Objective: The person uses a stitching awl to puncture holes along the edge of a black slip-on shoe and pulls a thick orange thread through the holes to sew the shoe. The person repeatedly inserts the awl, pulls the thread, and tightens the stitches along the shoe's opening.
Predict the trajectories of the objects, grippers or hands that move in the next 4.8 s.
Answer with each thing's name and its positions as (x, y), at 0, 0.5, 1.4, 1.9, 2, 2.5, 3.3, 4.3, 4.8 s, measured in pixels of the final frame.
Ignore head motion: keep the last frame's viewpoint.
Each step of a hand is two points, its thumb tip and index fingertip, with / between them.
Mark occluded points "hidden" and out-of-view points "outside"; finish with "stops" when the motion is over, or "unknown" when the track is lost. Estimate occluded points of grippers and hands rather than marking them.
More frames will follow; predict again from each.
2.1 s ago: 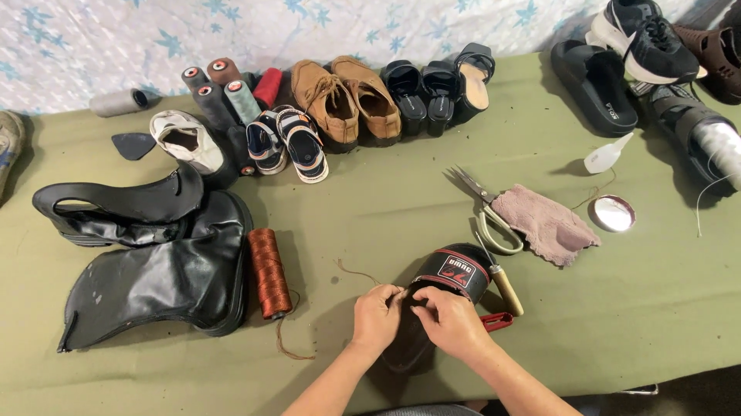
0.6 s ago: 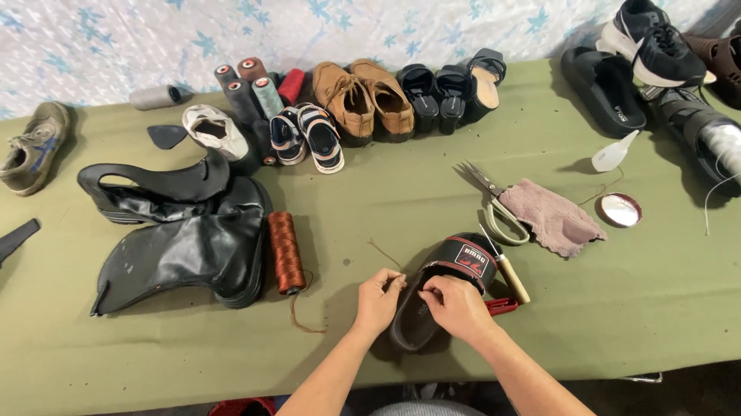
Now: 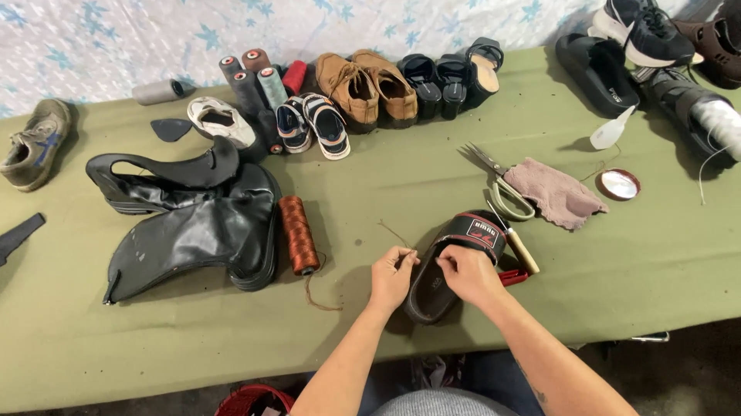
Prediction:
length of orange thread: (401, 239) (399, 241) (401, 240) (395, 238) (397, 236) (399, 239) (400, 239) (393, 236) (413, 261)
left hand: (411, 254)/(417, 260) (411, 252)/(415, 257) (408, 244)/(412, 253) (404, 244)/(408, 252) (404, 243)/(407, 252) (401, 237)/(404, 244) (403, 237)/(407, 243) (392, 235)/(399, 244) (388, 233)/(395, 239)

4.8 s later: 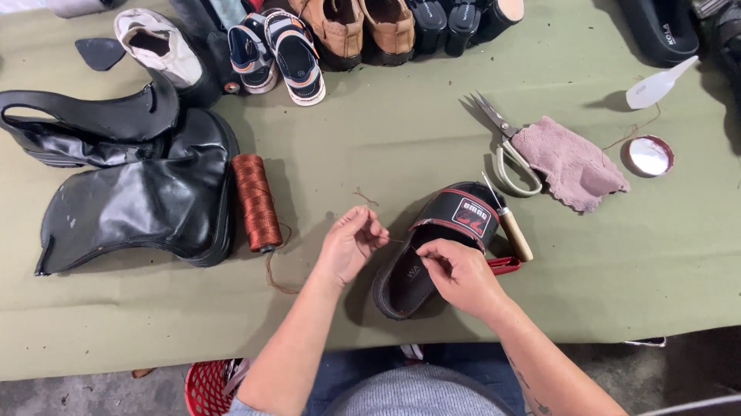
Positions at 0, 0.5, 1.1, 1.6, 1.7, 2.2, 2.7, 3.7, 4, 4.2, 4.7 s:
black slide sandal with red-trimmed strap: (438, 246) (438, 246) (437, 245) (423, 251) stops
wooden-handled stitching awl: (509, 223) (509, 223) (503, 213) (520, 236) (504, 262) (433, 275) (431, 274) (429, 269) (429, 270) (429, 270) (418, 262)
length of orange thread: (394, 239) (370, 235) (340, 232) stops
left hand: (364, 209)/(373, 217) (250, 169)/(263, 175) (406, 269)/(393, 245) (380, 264)/(375, 245) (379, 262)/(376, 245) (374, 257)/(375, 246) (377, 253)/(377, 251) (377, 254)/(377, 248) (378, 254)/(377, 247) (378, 253)/(377, 246) (383, 259)/(375, 246)
right hand: (429, 260)/(418, 258) (455, 273)/(447, 262) (501, 222)/(506, 205) (528, 242)/(515, 235) (509, 274)/(497, 254) (439, 288)/(436, 263) (435, 292)/(435, 258) (439, 278)/(432, 259) (440, 279)/(433, 259) (440, 280)/(432, 259) (421, 270)/(415, 252)

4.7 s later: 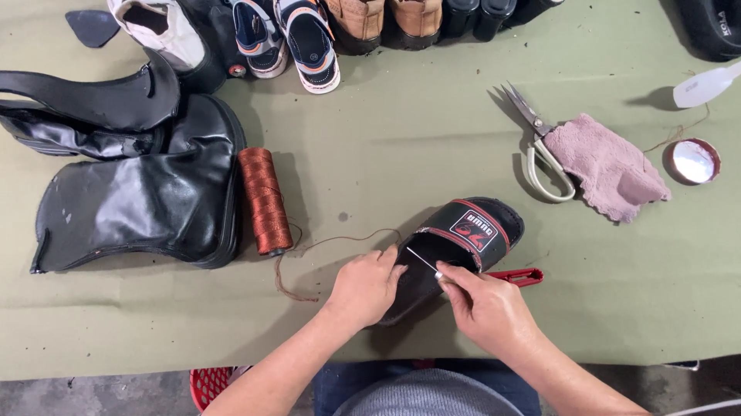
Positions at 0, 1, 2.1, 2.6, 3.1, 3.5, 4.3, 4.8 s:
length of orange thread: (359, 238) (396, 237) (382, 227) (401, 241) (394, 236) (404, 235) (389, 220) (376, 229)
left hand: (402, 268)/(393, 252) (396, 227)/(403, 243) (399, 234)/(375, 266) (407, 238)/(401, 232) (389, 231)/(391, 227) (404, 227)/(405, 229) (377, 239)/(387, 235) (407, 265)/(409, 254)
right hand: (446, 285)/(440, 265) (448, 293)/(440, 267) (445, 301)/(442, 270) (444, 302)/(441, 270) (444, 302)/(442, 270) (444, 302)/(442, 270) (451, 296)/(438, 271) (448, 295)/(433, 271)

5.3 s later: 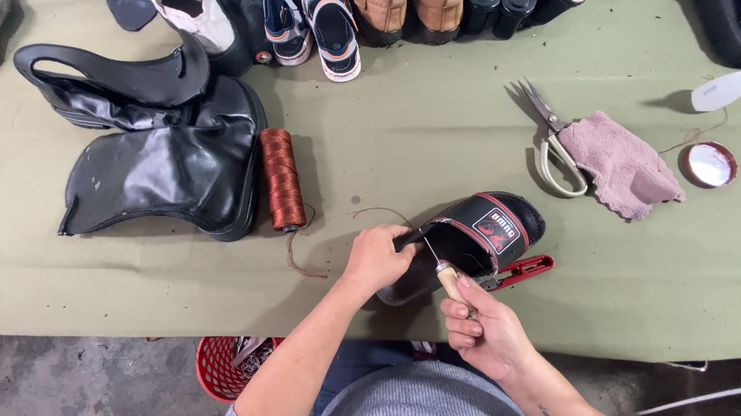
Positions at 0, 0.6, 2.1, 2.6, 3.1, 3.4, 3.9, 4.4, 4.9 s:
wooden-handled stitching awl: (449, 277) (452, 280) (474, 268) (467, 265) (467, 259) (473, 264) (469, 247) (486, 224) (492, 238)
length of orange thread: (384, 209) (387, 209) (387, 209) (387, 209) (428, 220) (429, 217) (427, 220) (435, 233) (428, 239)
left hand: (415, 244)/(418, 245) (417, 245)/(418, 246) (419, 243)/(409, 225) (420, 243)/(412, 228) (428, 230)/(428, 223) (424, 229)/(425, 222) (425, 237)/(425, 226) (416, 241)/(417, 228) (414, 242)/(412, 235)
right hand: (458, 281)/(457, 282) (456, 300)/(453, 264) (478, 287)/(478, 253) (471, 283)/(469, 250) (470, 278)/(467, 244) (475, 283)/(476, 248) (474, 273)/(464, 249) (468, 219)/(470, 219) (500, 225)/(492, 229)

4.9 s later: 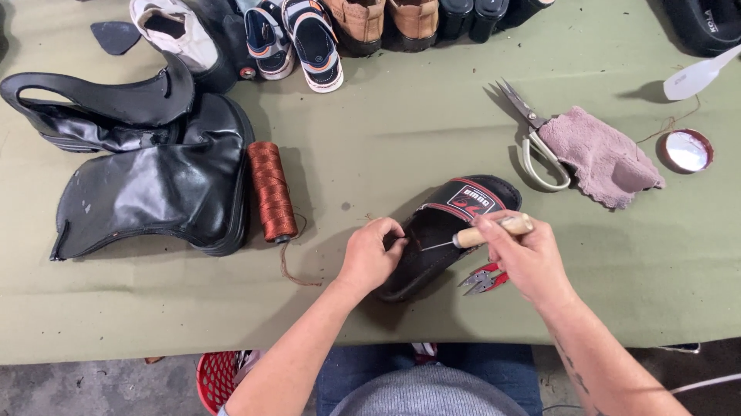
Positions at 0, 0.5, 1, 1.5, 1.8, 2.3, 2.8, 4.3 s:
wooden-handled stitching awl: (476, 235) (477, 248) (476, 252) (475, 255) (474, 257) (466, 259) (461, 264) (447, 279)
length of orange thread: (417, 240) (412, 230) (419, 226) (421, 224) (423, 224) (417, 217) (420, 229) (413, 228)
left hand: (402, 244)/(400, 237) (402, 242)/(400, 232) (418, 228)/(420, 228) (414, 226)/(416, 228) (417, 225)/(417, 231) (410, 215)/(407, 221) (413, 233)/(410, 236) (404, 227)/(410, 227)
right hand: (482, 221)/(476, 226) (481, 256)/(483, 239) (478, 266)/(481, 249) (473, 272)/(480, 252) (472, 273)/(478, 253) (462, 277)/(469, 257) (453, 281)/(462, 263) (444, 293)/(447, 280)

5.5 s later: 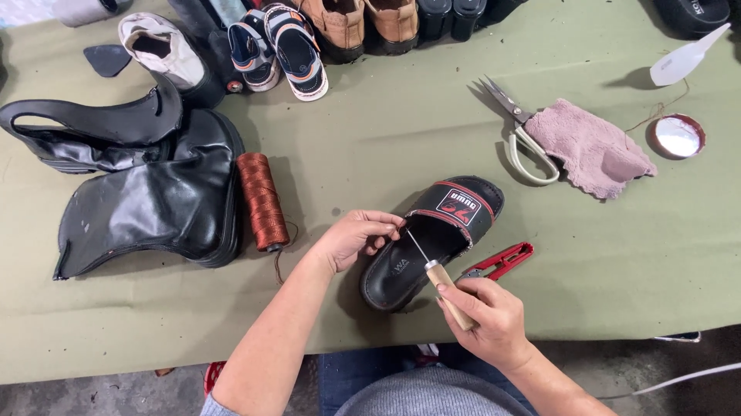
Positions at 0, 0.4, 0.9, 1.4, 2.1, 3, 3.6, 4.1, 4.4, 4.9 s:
wooden-handled stitching awl: (441, 280) (442, 277) (443, 274) (445, 269) (447, 265) (450, 275) (540, 215) (509, 214) stops
length of orange thread: (405, 225) (406, 226) (406, 229) (409, 233) (409, 231) (409, 230) (400, 217) (428, 223) (421, 228) (407, 241)
left hand: (392, 229)/(404, 225) (395, 231)/(407, 226) (399, 232)/(408, 227) (402, 237)/(410, 232) (397, 231)/(410, 231) (391, 229)/(408, 229) (393, 213)/(396, 204) (424, 224)/(424, 214) (418, 225)/(419, 215) (386, 221)/(383, 236)
right hand: (445, 297)/(441, 290) (443, 295)/(445, 282) (442, 290)/(447, 276) (442, 283)/(449, 270) (449, 281)/(455, 267) (453, 290)/(457, 275) (532, 238)/(548, 213) (450, 250)/(450, 231) (415, 241)/(414, 239) (424, 244)/(423, 244)

